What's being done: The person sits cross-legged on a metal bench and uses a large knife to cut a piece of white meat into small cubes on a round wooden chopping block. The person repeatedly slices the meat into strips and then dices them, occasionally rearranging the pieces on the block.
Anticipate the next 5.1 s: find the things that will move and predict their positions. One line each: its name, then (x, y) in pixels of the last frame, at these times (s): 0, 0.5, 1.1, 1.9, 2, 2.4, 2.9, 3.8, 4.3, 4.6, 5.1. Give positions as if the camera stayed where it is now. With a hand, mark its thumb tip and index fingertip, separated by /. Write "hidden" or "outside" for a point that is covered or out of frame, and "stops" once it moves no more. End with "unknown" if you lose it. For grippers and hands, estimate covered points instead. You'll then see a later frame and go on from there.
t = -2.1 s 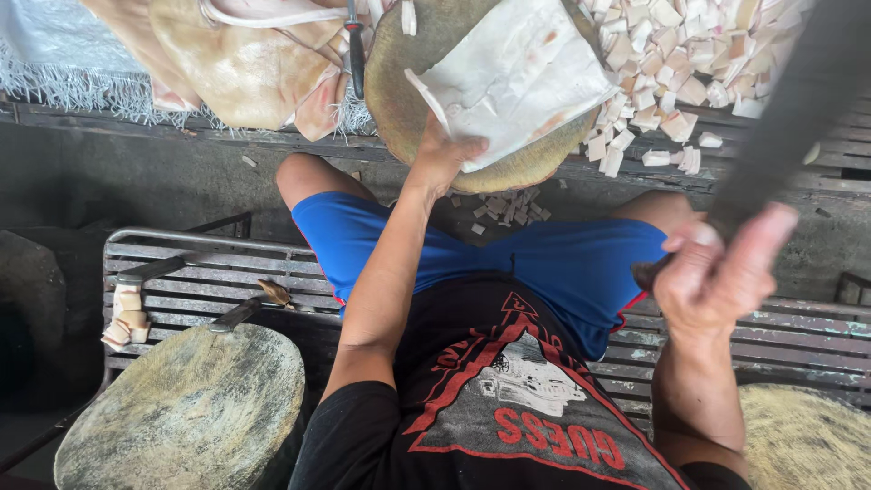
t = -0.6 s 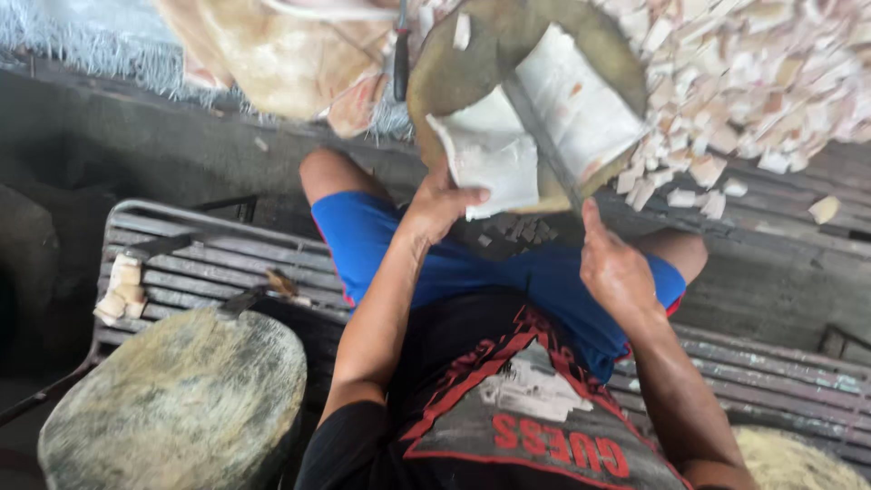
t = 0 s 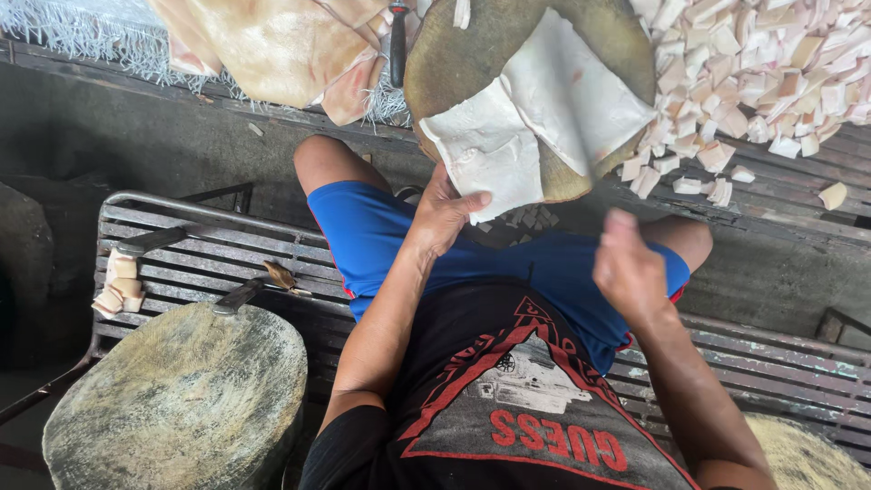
large machete-style knife: (582, 141) (613, 141) (513, 139) (678, 174) (676, 175) (637, 131) (622, 119) (622, 129) (653, 121) (583, 138) (586, 138)
white pork fat slab with pink marks: (574, 95) (571, 98) (571, 98) (571, 98) (585, 100) (544, 131) (544, 135) (546, 135) (541, 138) (532, 142) (533, 140)
square white pork fat slab: (487, 152) (475, 107) (441, 161) (490, 13) stops
left hand: (488, 197)/(471, 148) (444, 148)/(457, 88) (410, 178)/(416, 135) (542, 73)/(500, 20) (564, 82)/(513, 26) (515, 143)/(501, 125) (525, 136)/(513, 117) (531, 143)/(521, 127) (507, 144)/(490, 122) (507, 143)/(492, 115) (520, 138)/(501, 118)
right hand: (610, 247)/(621, 211) (620, 251)/(643, 211) (555, 232)/(555, 184) (648, 266)/(682, 233) (645, 260)/(681, 227) (630, 237)/(658, 196) (629, 231)/(653, 187) (621, 238)/(642, 197) (656, 248)/(691, 215) (602, 244)/(618, 203) (610, 239)/(620, 197)

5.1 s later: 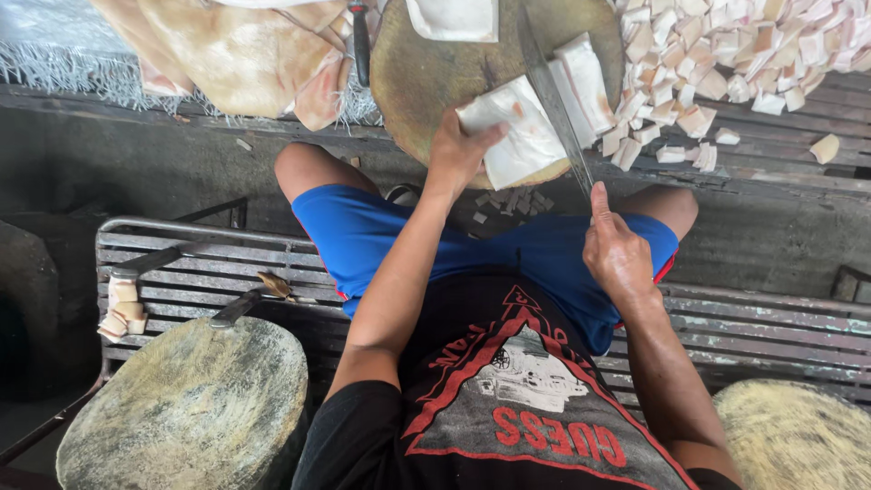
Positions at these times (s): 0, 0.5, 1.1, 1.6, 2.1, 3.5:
large machete-style knife: (562, 125) (572, 144) (539, 124) (527, 129) (587, 111) (666, 136)
white pork fat slab with pink marks: (510, 132) (485, 119) (504, 139) (489, 133) (493, 131) hidden
left hand: (496, 132)/(476, 113) (473, 112)/(473, 100) (490, 133)/(471, 125) (483, 127)/(473, 113) (464, 150)/(430, 121) (528, 129)/(577, 85)
right hand: (597, 225)/(602, 182) (607, 245)/(615, 203) (579, 233)/(586, 188) (573, 244)/(573, 199) (600, 234)/(630, 196) (632, 219)/(671, 179)

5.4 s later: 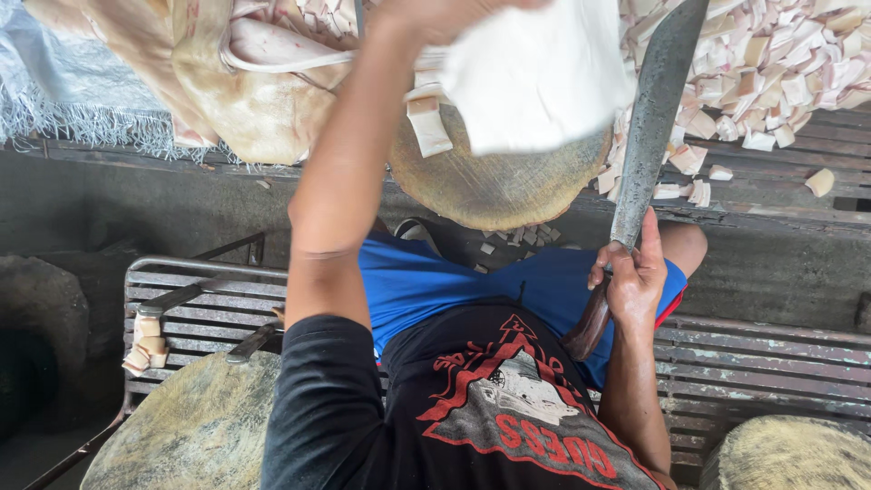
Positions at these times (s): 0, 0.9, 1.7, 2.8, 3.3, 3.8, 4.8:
large machete-style knife: (644, 157) (601, 133) hidden (696, 136) (565, 152) (560, 146) (537, 159)
square white pork fat slab: (533, 75) (532, 142) (538, 148) (539, 146) (529, 161) (522, 178) (536, 157)
left hand: (573, 35)/(567, 12) (507, 133)/(482, 107) (509, 150)/(487, 114) (491, 153)/(480, 122) (496, 164)/(495, 144) (492, 165)/(491, 150) (503, 158)/(492, 138)
right hand: (615, 249)/(653, 204) (606, 245)/(628, 205) (622, 255)/(641, 218) (655, 266)/(687, 242) (594, 261)/(602, 216) (595, 248)/(599, 205) (586, 269)/(592, 238)

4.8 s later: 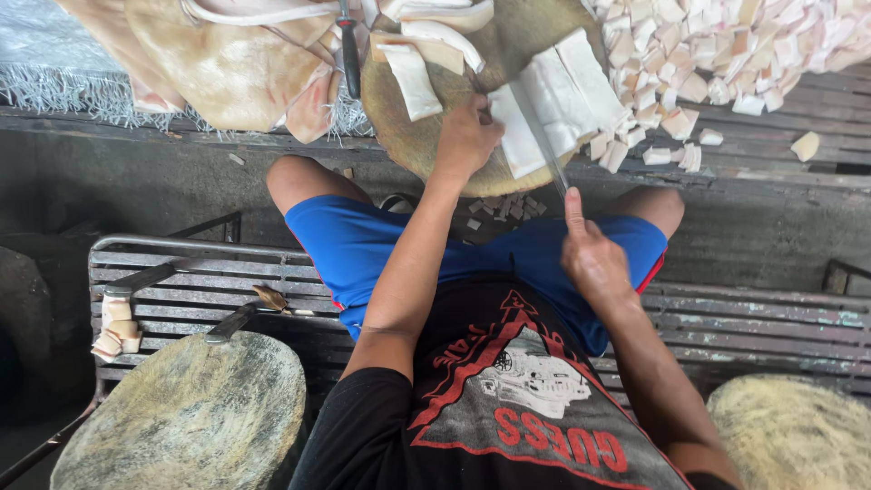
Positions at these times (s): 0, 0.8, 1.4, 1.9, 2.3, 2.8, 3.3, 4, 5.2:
large machete-style knife: (533, 122) (661, 115) (647, 110) (603, 101) (633, 99) (688, 102) (652, 100) (604, 100) (548, 183)
bunch of pork fat strips: hidden (581, 110) (513, 49) (449, 27) stops
white pork fat strip: hidden hidden hidden outside (557, 71) (555, 120) (560, 121) (543, 125) hidden
left hand: (497, 125)/(486, 104) (522, 145)/(619, 74) (486, 79)/(510, 36) outside (526, 106)/(544, 55) (531, 143)/(537, 109) (541, 141)/(548, 91) (524, 148)/(525, 120) (442, 66)/(423, 14)
right hand: (585, 235)/(591, 202) (640, 221)/(673, 180) (627, 218)/(659, 174) (599, 206)/(623, 159) (614, 215)/(645, 172) (640, 217)/(675, 187) (621, 225)/(648, 184) (616, 228)/(637, 187) (595, 270)/(601, 228)

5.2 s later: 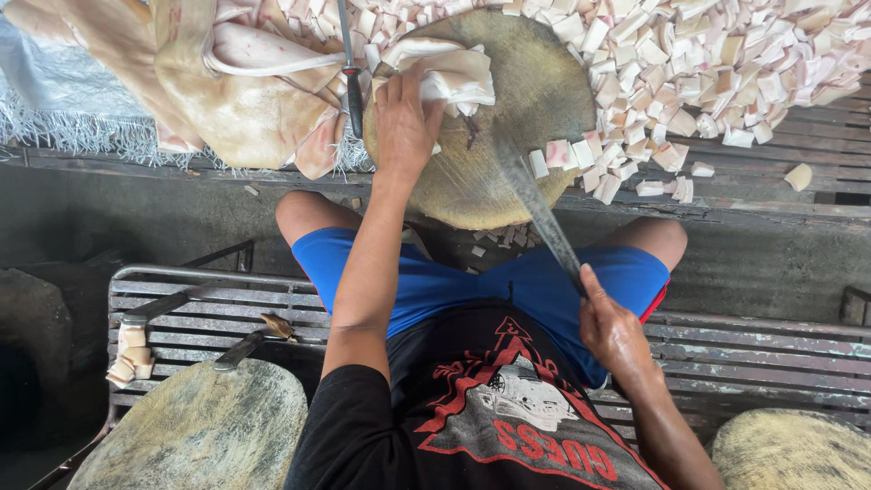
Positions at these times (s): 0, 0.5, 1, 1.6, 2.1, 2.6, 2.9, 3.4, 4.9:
large machete-style knife: (542, 215) (659, 130) (616, 132) (636, 132) (648, 135) (646, 141) (561, 172) (597, 136) (602, 140)
white pork fat strip: hidden (485, 125) (561, 137) (541, 154) (540, 152) (545, 152) (542, 153) hidden hidden
left hand: (439, 107)/(419, 61) (491, 124)/(495, 107) (557, 162)/(553, 139) (520, 186)/(525, 148) (518, 176)/(522, 151) (524, 178)/(524, 155) (519, 179)/(520, 154) (459, 105)/(446, 55) (520, 165)/(540, 138)
right hand: (590, 300)/(594, 258) (652, 230)/(673, 191) (621, 238)/(644, 201) (635, 251)/(659, 214) (635, 253)/(661, 219) (625, 256)/(653, 225) (591, 264)/(598, 223) (613, 246)/(625, 207) (605, 243)/(627, 203)

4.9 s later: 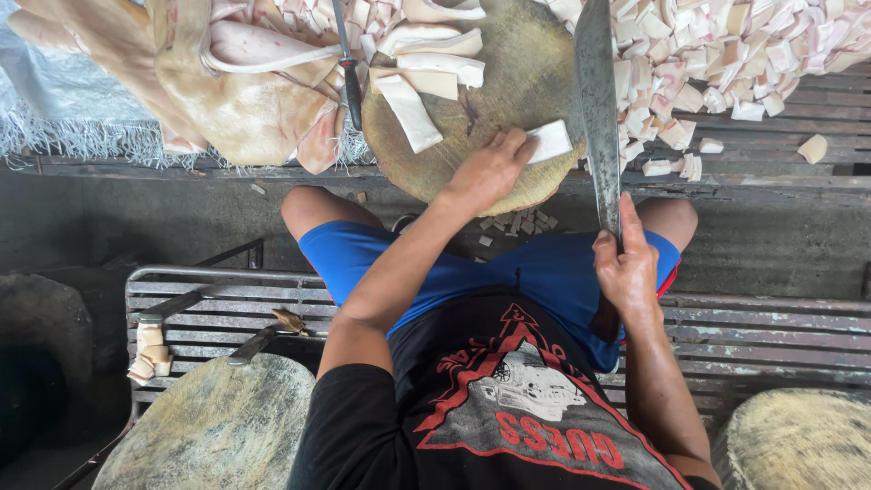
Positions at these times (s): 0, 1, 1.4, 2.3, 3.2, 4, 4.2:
large machete-style knife: (600, 129) (564, 136) (579, 149) (573, 151) (538, 188) (654, 124) (657, 126)
white pork fat strip: (410, 113) (410, 113) (410, 113) (410, 113) (398, 113) (544, 153) (539, 157)
left hand: (518, 159)/(537, 131) (515, 171)/(518, 142) (525, 175)/(523, 131) (516, 175)/(509, 142) (440, 142)/(397, 109) (513, 182)/(527, 139) (485, 189)/(502, 146)
right hand: (608, 234)/(629, 192) (602, 247)/(613, 203) (605, 246)/(616, 205) (597, 252)/(608, 212) (594, 275)/(595, 235) (649, 237)/(676, 198) (631, 249)/(661, 218)

